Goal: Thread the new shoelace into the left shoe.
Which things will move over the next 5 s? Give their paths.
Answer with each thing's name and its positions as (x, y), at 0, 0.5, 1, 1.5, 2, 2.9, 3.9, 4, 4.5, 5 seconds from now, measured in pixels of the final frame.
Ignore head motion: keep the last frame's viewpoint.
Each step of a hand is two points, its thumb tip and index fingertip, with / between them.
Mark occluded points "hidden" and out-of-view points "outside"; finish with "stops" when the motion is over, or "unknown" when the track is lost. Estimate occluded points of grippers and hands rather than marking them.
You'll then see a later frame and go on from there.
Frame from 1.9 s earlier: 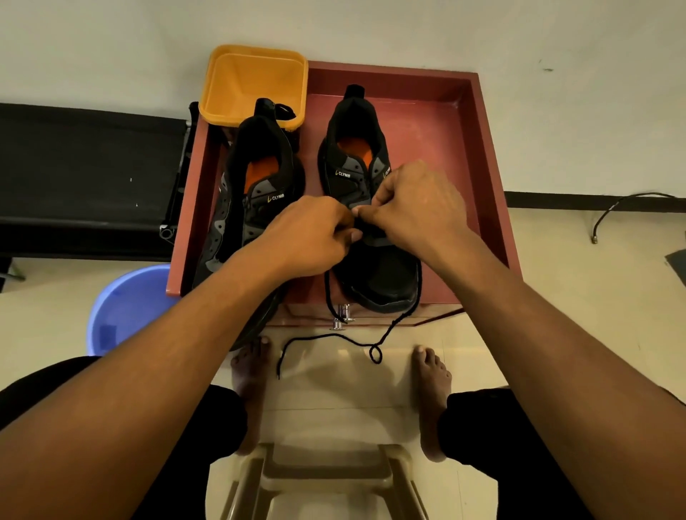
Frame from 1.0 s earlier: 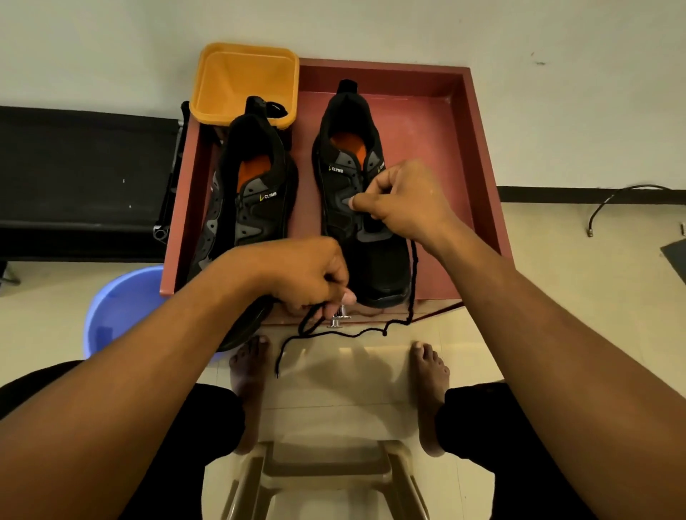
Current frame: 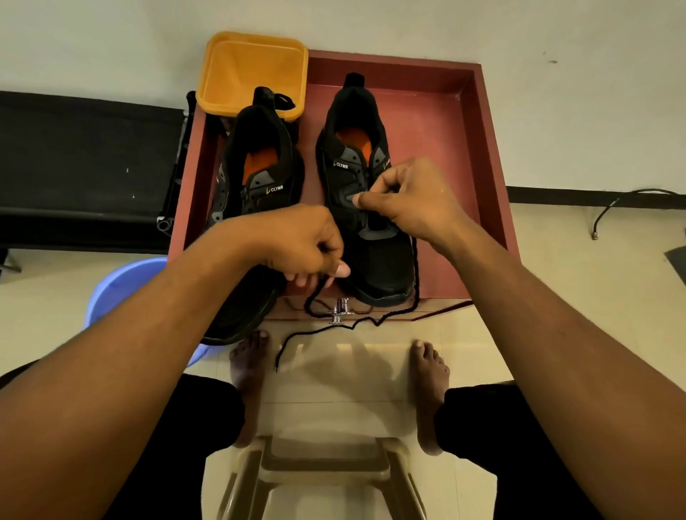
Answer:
black sneaker with orange insole: (363, 193) (365, 190) (362, 196) (362, 199) (362, 199) (367, 214) stops
black shoelace: (367, 319) (353, 317) (327, 297) (349, 318) (348, 324) (374, 341) (544, 183) (619, 128) hidden hidden
left hand: (347, 271)/(323, 280) (364, 285)/(330, 291) (353, 264)/(328, 275) (355, 293)/(327, 301) (356, 303)/(339, 307) (354, 243)/(346, 241) (471, 45)/(436, 159) unknown
right hand: (353, 198)/(372, 212) (357, 195)/(373, 209) (354, 201)/(371, 214) (353, 206)/(370, 215) (354, 204)/(372, 216) (395, 236)/(405, 225) (579, 141)/(503, 154) outside/(573, 96) unknown

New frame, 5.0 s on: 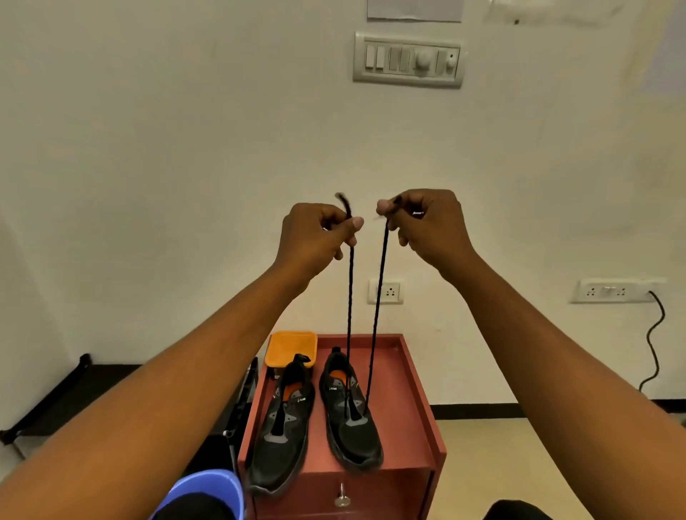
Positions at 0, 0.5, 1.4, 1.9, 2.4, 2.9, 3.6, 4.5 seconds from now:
black shoelace: (377, 300) (375, 276) (394, 429) (393, 459) (392, 465) (393, 421) (378, 279) (371, 263)
left hand: (359, 218)/(354, 230) (357, 171)/(358, 196) (320, 366)/(323, 380) (347, 413)/(339, 412) (335, 420)/(331, 421) (331, 372)/(335, 371) (341, 164)/(347, 170) (359, 146)/(351, 136)
right hand: (384, 201)/(384, 215) (371, 152)/(373, 198) (388, 340)/(393, 369) (351, 406)/(361, 405) (350, 408)/(359, 407) (384, 363)/(381, 370) (388, 182)/(388, 188) (371, 142)/(371, 148)

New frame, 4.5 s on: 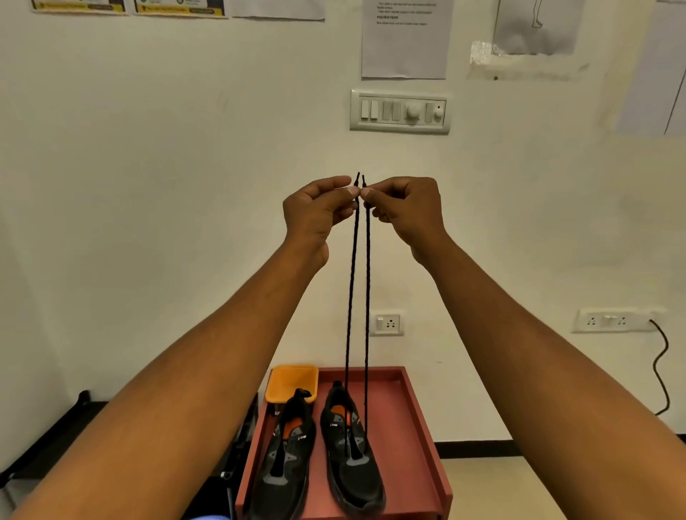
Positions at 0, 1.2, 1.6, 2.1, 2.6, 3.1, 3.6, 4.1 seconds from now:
black sneaker with orange insole: (350, 450) (350, 450) (350, 450) (350, 450) (351, 443) (352, 441) (373, 438) (384, 437)
black shoelace: (368, 300) (376, 477) (331, 480) (379, 480) outside outside (359, 508) (372, 504)
left hand: (355, 193)/(347, 185) (350, 428)/(348, 429) (351, 423)/(351, 424) (351, 445)/(355, 447) (356, 446)/(356, 444) (362, 451)/(359, 449) (382, 446)/(381, 445) (378, 443)/(377, 442)
right hand: (365, 190)/(366, 195) (378, 424)/(379, 424) (360, 426)/(361, 423) (371, 444)/(370, 444) (367, 444)/(367, 447) (367, 447)/(368, 446) (392, 445)/(388, 442) (390, 430)/(400, 434)

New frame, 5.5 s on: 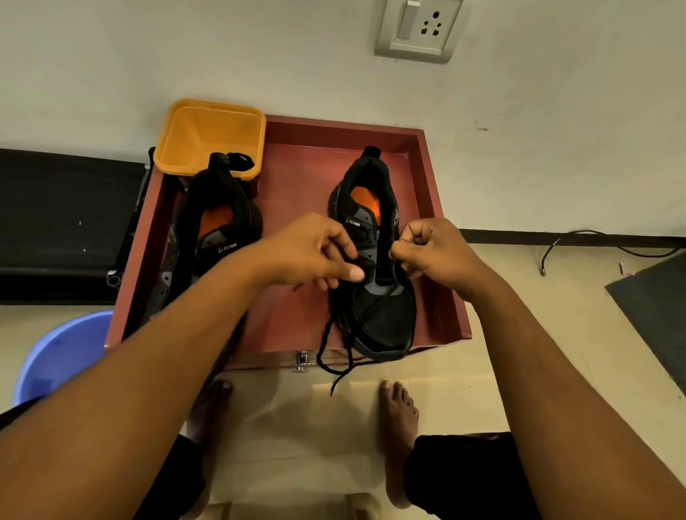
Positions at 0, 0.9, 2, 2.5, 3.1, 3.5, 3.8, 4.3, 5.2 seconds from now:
black shoelace: (338, 348) (315, 328) (320, 300) (315, 266) (251, 325) (252, 362) (252, 362) (270, 369) (331, 257)
left hand: (350, 277)/(350, 264) (327, 265)/(321, 270) (343, 272)/(339, 264) (303, 267)/(298, 269) (337, 267)/(337, 267) (321, 262)/(322, 265) (344, 289)/(338, 270) (348, 282)/(342, 280) (319, 260)/(314, 265)
right hand: (393, 247)/(405, 258) (380, 252)/(396, 258) (380, 253)/(397, 258) (383, 253)/(395, 259) (382, 253)/(396, 259) (382, 252)/(396, 259) (381, 252)/(398, 259) (381, 251)/(396, 258) (387, 252)/(402, 258)

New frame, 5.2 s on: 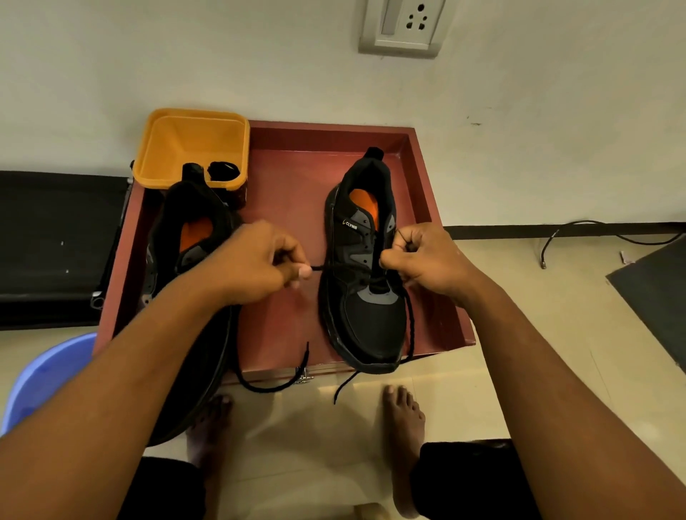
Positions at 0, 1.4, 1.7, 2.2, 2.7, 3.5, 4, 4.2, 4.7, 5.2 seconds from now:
black shoelace: (324, 267) (440, 400) (438, 279) (412, 265) (406, 333) (405, 260) (389, 266) (388, 276) (375, 284) (363, 284)
left hand: (311, 271)/(306, 277) (438, 430)/(428, 438) (371, 295)/(339, 304) (366, 318)/(341, 240) (369, 313)/(343, 238) (362, 268)/(375, 248) (368, 284)/(381, 259) (387, 292)/(397, 262) (340, 287)/(350, 279) (335, 297)/(335, 290)
right hand: (382, 258)/(399, 264) (404, 326)/(397, 305) (473, 288)/(466, 293) (434, 265)/(423, 259) (403, 295)/(400, 312) (393, 276)/(386, 277) (398, 271)/(394, 290) (388, 281)/(386, 296) (407, 294)/(407, 302) (398, 285)/(394, 290)

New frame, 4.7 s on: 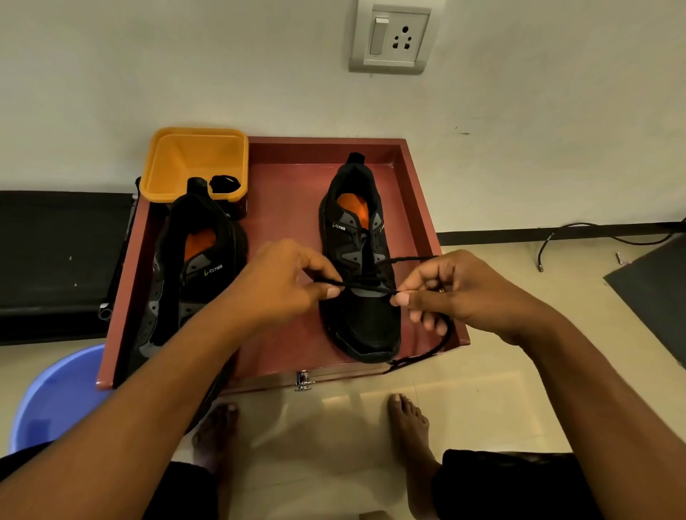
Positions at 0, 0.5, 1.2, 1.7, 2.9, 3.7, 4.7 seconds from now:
black sneaker with orange insole: (360, 259) (360, 259) (360, 259) (360, 259) (357, 260) (356, 263) (336, 267)
black shoelace: (370, 287) (358, 287) (357, 281) (359, 278) (313, 290) (249, 300) (277, 346)
left hand: (337, 291)/(346, 283) (332, 300)/(332, 294) (323, 284)/(323, 279) (355, 285)/(355, 282) (329, 261)/(330, 263) (344, 268)/(342, 273) (319, 258)/(339, 253)
right hand: (400, 295)/(401, 303) (391, 287)/(388, 293) (393, 281)/(391, 287) (371, 277)/(364, 280) (370, 242)/(361, 239) (359, 267)/(354, 262) (345, 274)/(345, 278)

